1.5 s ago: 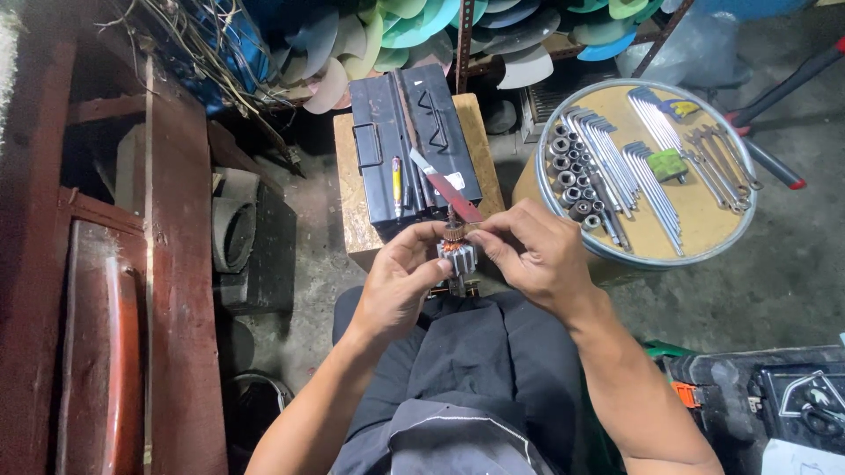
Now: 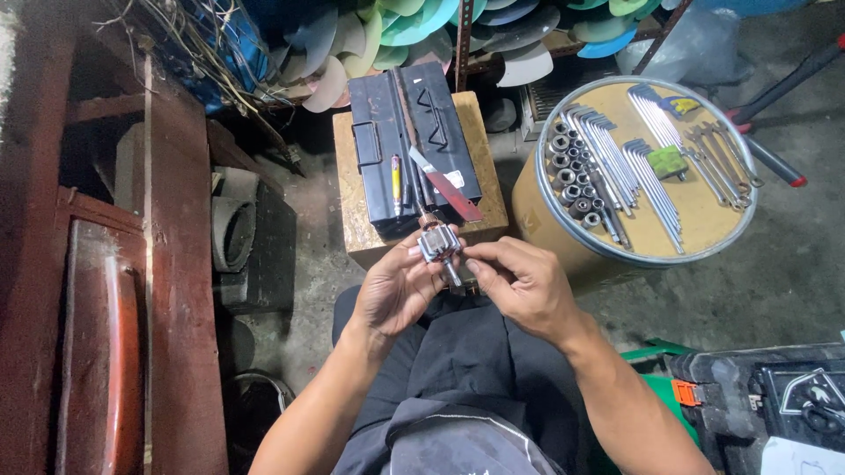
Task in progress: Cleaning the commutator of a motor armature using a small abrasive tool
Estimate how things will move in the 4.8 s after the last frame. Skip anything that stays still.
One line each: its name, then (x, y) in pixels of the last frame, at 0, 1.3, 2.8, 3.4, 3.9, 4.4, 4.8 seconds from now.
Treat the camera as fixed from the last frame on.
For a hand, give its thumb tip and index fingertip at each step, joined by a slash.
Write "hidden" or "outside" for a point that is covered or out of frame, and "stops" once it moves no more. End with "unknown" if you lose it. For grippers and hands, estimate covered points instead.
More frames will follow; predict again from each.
motor armature with copper windings: (438, 244) (447, 252) (448, 263) (446, 265) (434, 247) (435, 239) (441, 245)
left hand: (423, 253)/(437, 227) (446, 245)/(444, 243) (437, 276)/(447, 237) (432, 274)/(443, 237) (419, 254)/(436, 227) (419, 244)/(440, 223) (430, 241)/(433, 237)
right hand: (471, 258)/(463, 257) (462, 244)/(459, 240) (478, 236)/(481, 239) (475, 242)/(477, 246) (469, 255)/(462, 257) (466, 264)/(457, 265) (456, 265)/(446, 260)

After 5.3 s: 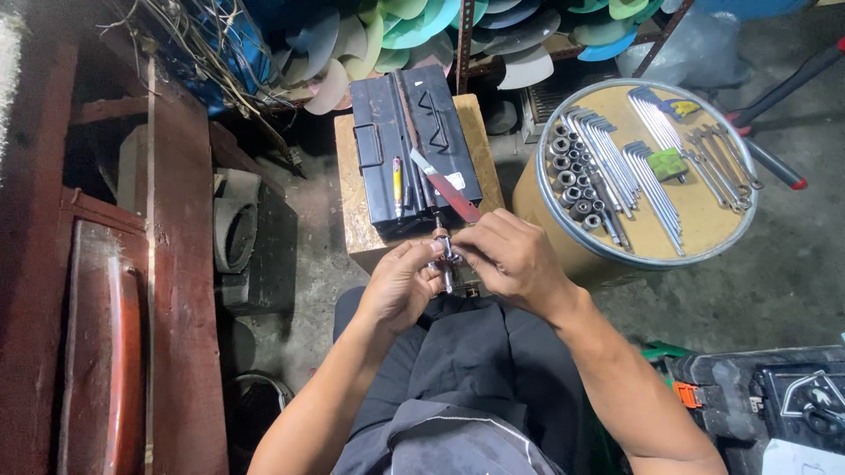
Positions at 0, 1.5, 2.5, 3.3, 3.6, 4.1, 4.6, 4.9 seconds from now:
left hand: (445, 244)/(439, 242) (444, 265)/(448, 230) (432, 274)/(447, 236) (421, 250)/(438, 222) (428, 240)/(443, 222) (444, 241)/(440, 239) (447, 244)/(444, 242) (455, 253)/(450, 237)
right hand: (456, 244)/(453, 241) (476, 229)/(482, 232) (482, 237)/(487, 242) (471, 262)/(463, 260) (466, 265)/(460, 264) (464, 249)/(451, 250) (457, 244)/(457, 240) (462, 234)/(462, 232)

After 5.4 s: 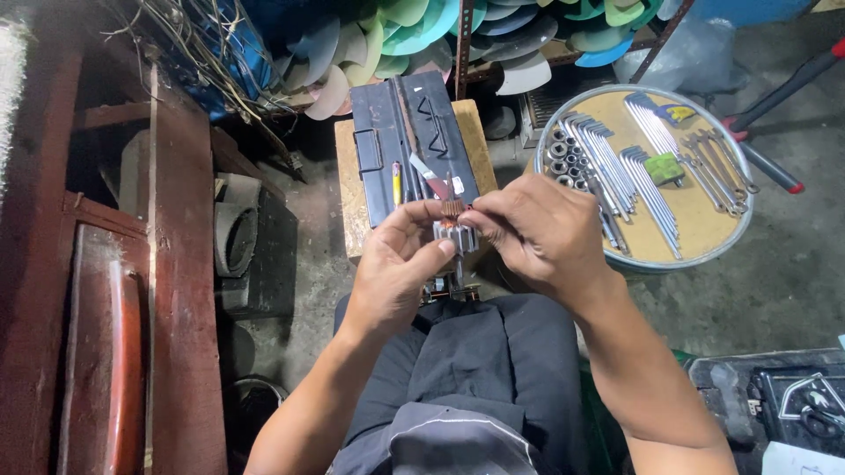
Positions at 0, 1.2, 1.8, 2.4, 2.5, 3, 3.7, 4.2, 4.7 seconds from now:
motor armature with copper windings: (456, 235) (447, 263) (436, 249) (437, 239) (441, 239) (442, 249) (453, 255) (459, 236) (454, 258)
left hand: (454, 250)/(450, 214) (435, 273)/(445, 235) (419, 255)/(437, 223) (423, 243)/(441, 226) (425, 241)/(443, 226) (442, 245)/(441, 244) (456, 254)/(450, 240) (457, 249)/(451, 213) (442, 268)/(445, 233)
right hand: (468, 213)/(471, 209) (476, 235)/(484, 242) (472, 248)/(468, 252) (465, 267)/(459, 267) (465, 269)/(459, 266) (462, 254)/(452, 249) (460, 239)/(463, 237) (474, 212)/(480, 209) (474, 232)/(481, 238)

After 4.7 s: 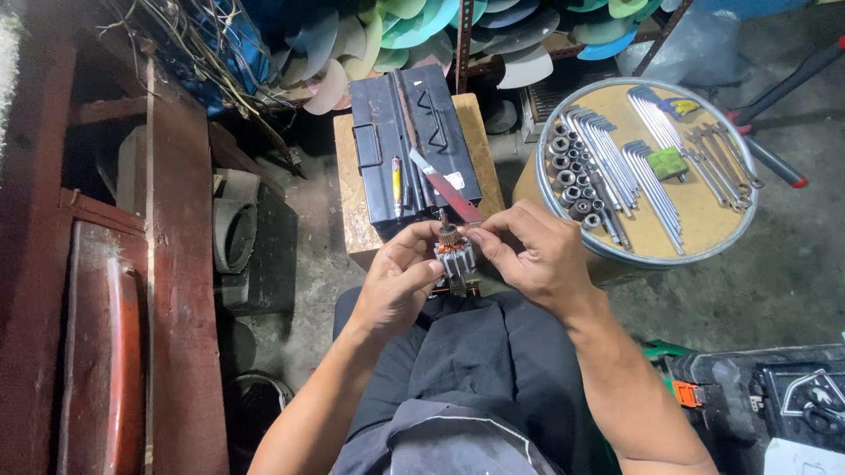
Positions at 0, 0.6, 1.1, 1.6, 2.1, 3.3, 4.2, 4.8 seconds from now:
motor armature with copper windings: (454, 255) (450, 261) (442, 248) (441, 238) (444, 241) (459, 236) (453, 255) (451, 260)
left hand: (442, 265)/(445, 229) (439, 271)/(446, 232) (425, 258)/(443, 223) (425, 247)/(442, 223) (434, 237)/(437, 233) (459, 244)/(454, 214) (444, 267)/(450, 227) (437, 268)/(447, 230)
right hand: (474, 228)/(481, 234) (475, 235)/(482, 241) (473, 242)/(470, 247) (474, 258)/(464, 258) (466, 254)/(455, 254) (470, 211)/(474, 206) (476, 229)/(487, 236) (476, 234)/(486, 244)

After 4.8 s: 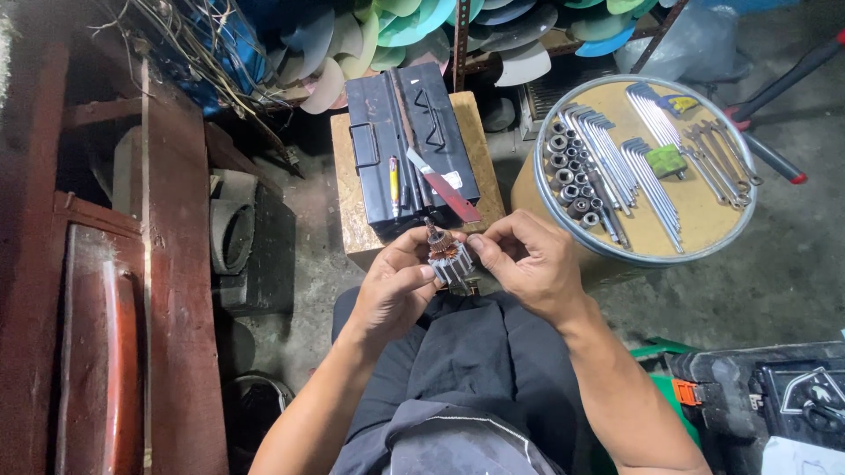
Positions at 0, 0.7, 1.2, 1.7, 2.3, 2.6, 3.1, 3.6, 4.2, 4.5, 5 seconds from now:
motor armature with copper windings: (449, 263) (436, 243) (439, 240) (438, 248) (446, 254) (451, 255) (456, 247) (455, 259) (451, 263) (444, 251) (442, 239)
left hand: (435, 271)/(445, 232) (422, 252)/(437, 225) (426, 243)/(439, 223) (435, 243)/(430, 244) (444, 251)/(441, 242) (454, 261)/(445, 235) (455, 264)/(450, 222) (443, 270)/(447, 230) (439, 273)/(447, 232) (429, 259)/(445, 224) (427, 249)/(443, 224)
right hand: (474, 237)/(484, 246) (472, 254)/(464, 252) (468, 267)/(458, 265) (454, 255)/(450, 250) (454, 237)/(457, 235) (458, 236)/(463, 234) (471, 225)/(483, 224) (475, 233)/(486, 238) (476, 237)/(483, 246) (474, 245)/(477, 251) (475, 261)/(464, 257)

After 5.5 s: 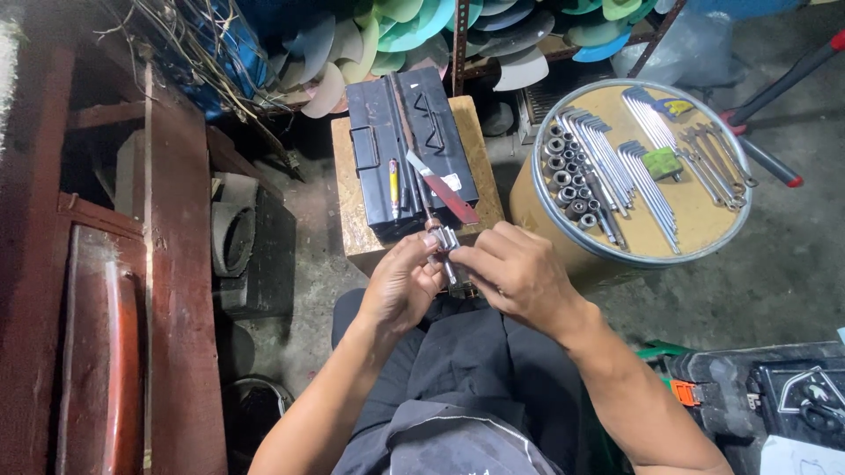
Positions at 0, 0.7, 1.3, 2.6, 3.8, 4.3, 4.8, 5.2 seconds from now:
motor armature with copper windings: (444, 243) (448, 253) (454, 246) (451, 260) (443, 238) (445, 240) (445, 249) (449, 251)
left hand: (434, 239)/(433, 234) (450, 242)/(449, 243) (453, 255)/(443, 223) (438, 273)/(445, 231) (427, 249)/(443, 227) (432, 241)/(438, 229) (448, 241)/(441, 244) (449, 246)/(445, 244)
right hand: (461, 265)/(457, 258) (457, 240)/(458, 237) (467, 226)/(480, 223) (477, 231)/(491, 241) (476, 261)/(466, 260) (470, 262)/(462, 260) (463, 250)/(455, 243) (463, 241)/(459, 238)

